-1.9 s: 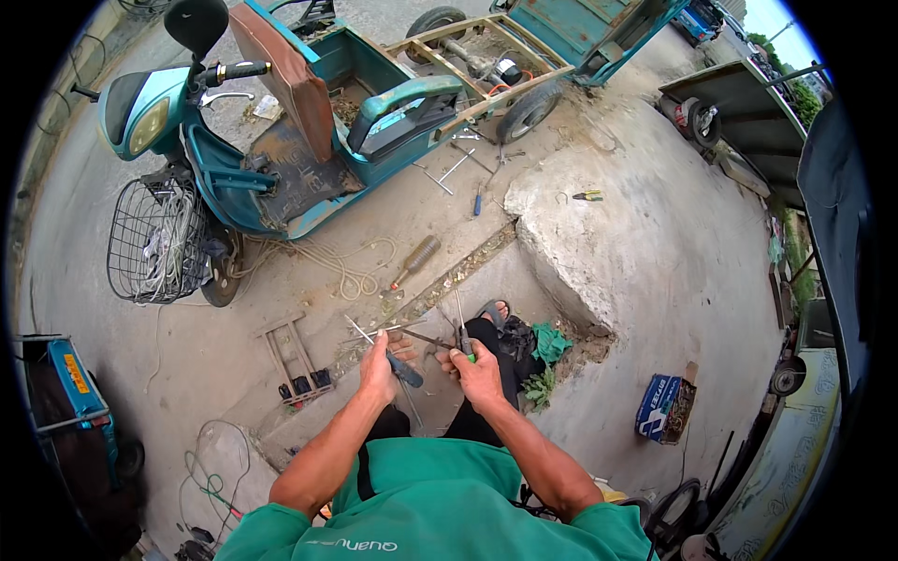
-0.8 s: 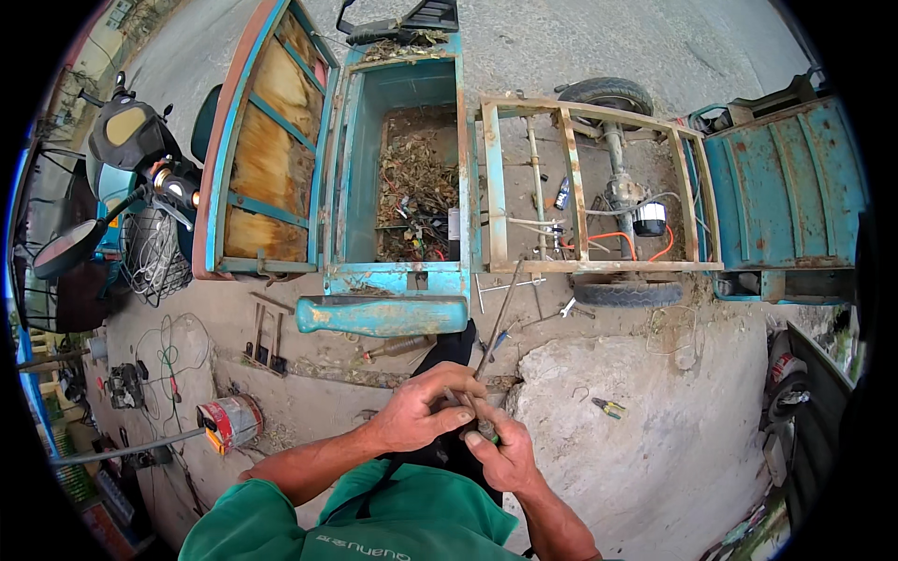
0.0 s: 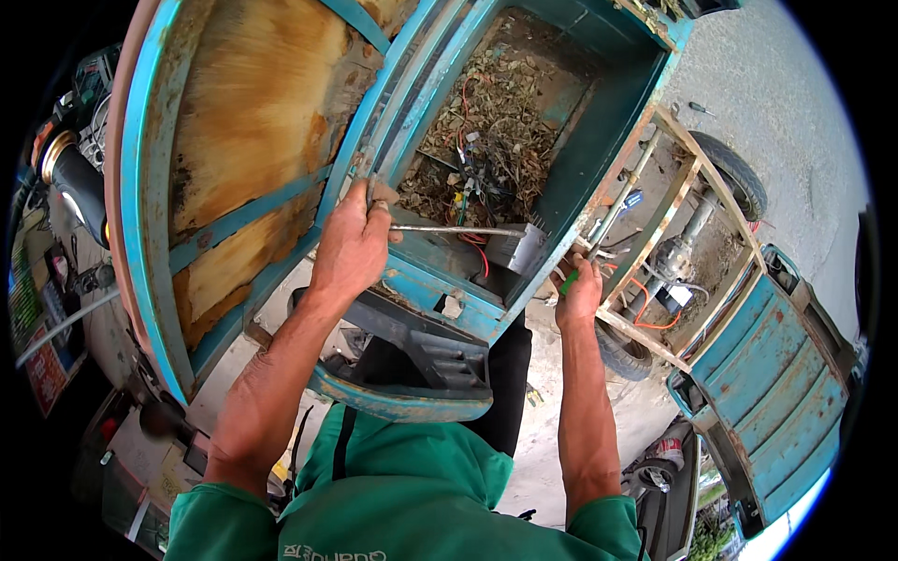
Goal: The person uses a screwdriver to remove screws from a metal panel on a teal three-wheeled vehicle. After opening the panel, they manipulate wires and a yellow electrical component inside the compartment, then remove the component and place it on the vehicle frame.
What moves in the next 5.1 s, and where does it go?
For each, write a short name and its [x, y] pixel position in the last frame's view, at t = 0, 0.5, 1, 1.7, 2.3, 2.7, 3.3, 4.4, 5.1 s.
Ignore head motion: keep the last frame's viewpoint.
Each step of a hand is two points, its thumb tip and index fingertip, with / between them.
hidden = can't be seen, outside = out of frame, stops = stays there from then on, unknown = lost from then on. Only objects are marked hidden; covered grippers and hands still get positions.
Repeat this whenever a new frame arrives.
green-handled screwdriver: [568, 282] [565, 284] [568, 294] [569, 294] [569, 292] [570, 295] [570, 291] hidden [466, 152]
metal T-handle socket wrench: [435, 230] [455, 213] [453, 225] [455, 230] [462, 209] [473, 172] [474, 182] [465, 196] [447, 166]
left hand: [381, 207]/[389, 200] [401, 177]/[409, 178] [390, 197]/[401, 198] [386, 207]/[397, 206] [412, 171]/[410, 172] [415, 137]/[428, 146] [449, 157]/[461, 171] [446, 178]/[453, 192] [435, 168]/[440, 160]
right hand: [578, 255]/[575, 248] [570, 263]/[564, 251] [576, 270]/[574, 256] [574, 272]/[572, 260] [573, 267]/[568, 262] [576, 273]/[567, 265] [575, 268]/[565, 266] [571, 273]/[561, 281] [440, 169]/[460, 154]

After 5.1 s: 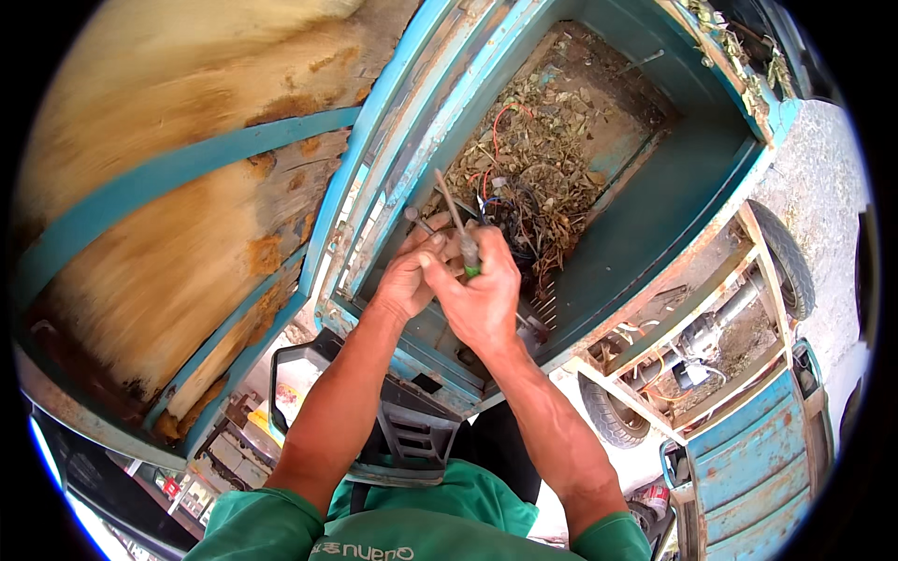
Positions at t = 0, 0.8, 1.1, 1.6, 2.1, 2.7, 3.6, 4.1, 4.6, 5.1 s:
green-handled screwdriver: [464, 241] [436, 196] [455, 192] [449, 195] [441, 194] [469, 208] [559, 392] [562, 369] [563, 360] [558, 351]
metal T-handle socket wrench: [446, 244] [421, 237] [434, 248] [424, 247] [419, 246] [461, 272] [415, 248] [410, 247] [417, 253] [411, 257]
left hand: [436, 238]/[449, 221] [408, 220]/[420, 207] [410, 229]/[411, 221] [388, 240]/[400, 249] [387, 243]/[403, 245] [420, 214]/[418, 198] [389, 193]/[392, 193] [385, 188]/[394, 202] [389, 198]/[402, 195] [375, 206]/[394, 197]
right hand: [428, 261]/[457, 243] [405, 216]/[435, 195] [421, 200]/[428, 202] [420, 196]/[425, 202] [425, 201]/[438, 202] [456, 219]/[454, 222] [566, 408]/[562, 386] [566, 383]/[565, 364] [571, 372]/[562, 355] [567, 362]/[563, 365]

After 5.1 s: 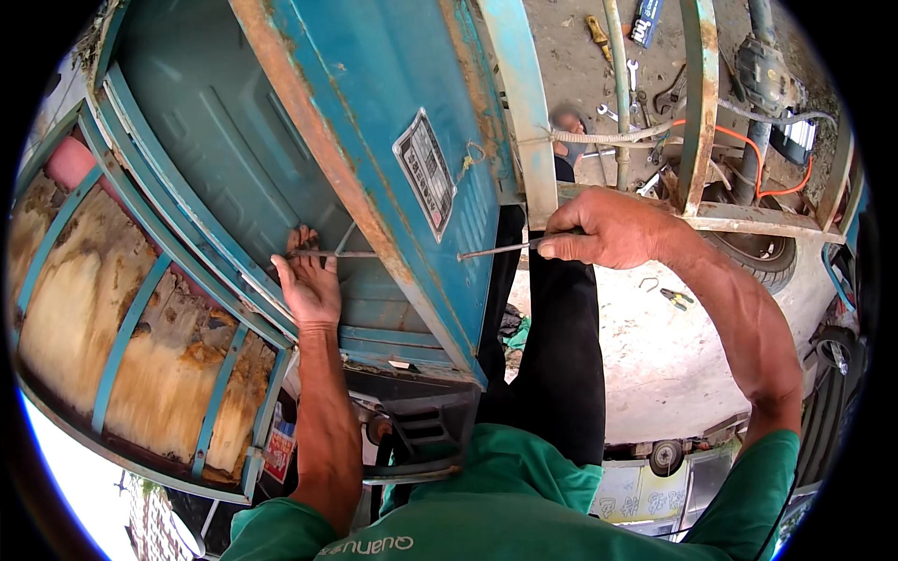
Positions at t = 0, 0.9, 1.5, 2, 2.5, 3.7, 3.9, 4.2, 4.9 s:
green-handled screwdriver: [530, 244] [528, 253] [532, 264] [531, 253] [539, 251] [587, 227] stops
metal T-handle socket wrench: [351, 255] [347, 260] [339, 266] [332, 268] [361, 263] [393, 237] stops
left hand: [273, 256]/[297, 228] [269, 267]/[296, 239] [267, 265]/[299, 247] [267, 262]/[299, 248] [274, 257]/[305, 247] [289, 244]/[318, 234] stops
right hand: [544, 252]/[564, 253] [541, 250]/[548, 275] [546, 263]/[542, 264] [553, 261]/[547, 232] [570, 266]/[568, 243] [601, 223]/[598, 213] [604, 201]/[600, 213] [605, 213]/[603, 208] [612, 196]/[600, 211]

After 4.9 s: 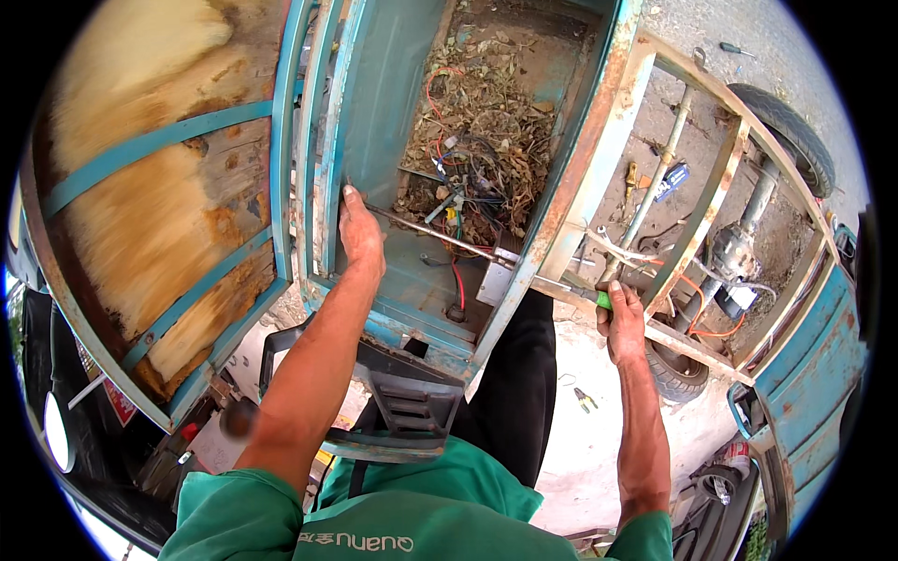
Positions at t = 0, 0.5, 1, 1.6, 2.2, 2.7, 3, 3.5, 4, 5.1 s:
right hand: [617, 280]/[601, 288] [615, 284]/[609, 272] [622, 286]/[618, 267] [619, 289]/[615, 268] [604, 295]/[603, 282] [602, 295]/[596, 283] [611, 295]/[606, 279] [618, 287]/[607, 276] [617, 291]/[604, 287] [614, 292]/[601, 286]

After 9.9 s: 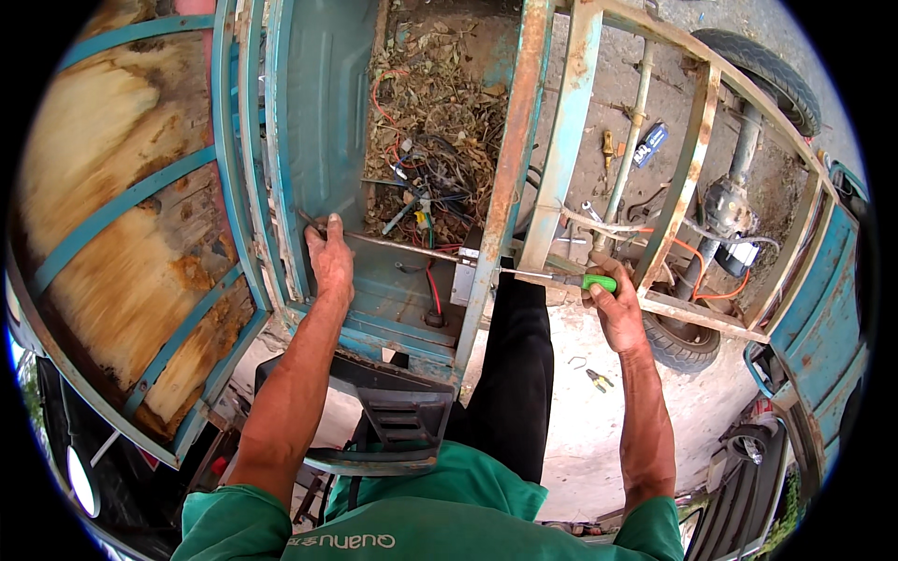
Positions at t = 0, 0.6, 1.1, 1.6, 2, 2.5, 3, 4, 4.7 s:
green-handled screwdriver: [568, 279] [567, 282] [565, 284] [566, 282] [566, 284] [569, 283] [568, 281] [571, 279] [592, 289]
left hand: [333, 215]/[327, 222] [335, 217]/[328, 221] [335, 218]/[325, 220] [336, 217]/[328, 219] [336, 217]/[328, 219] [336, 217]/[328, 219] [336, 216]/[327, 220] [337, 218]/[328, 221] [348, 227]/[338, 230]
right hand: [595, 275]/[590, 258] [598, 276]/[583, 279] [591, 282]/[582, 284] [591, 283]/[587, 280] [590, 283]/[584, 283] [593, 287]/[590, 279] [604, 278]/[588, 277] [602, 279]/[595, 267] [614, 258]/[606, 257]

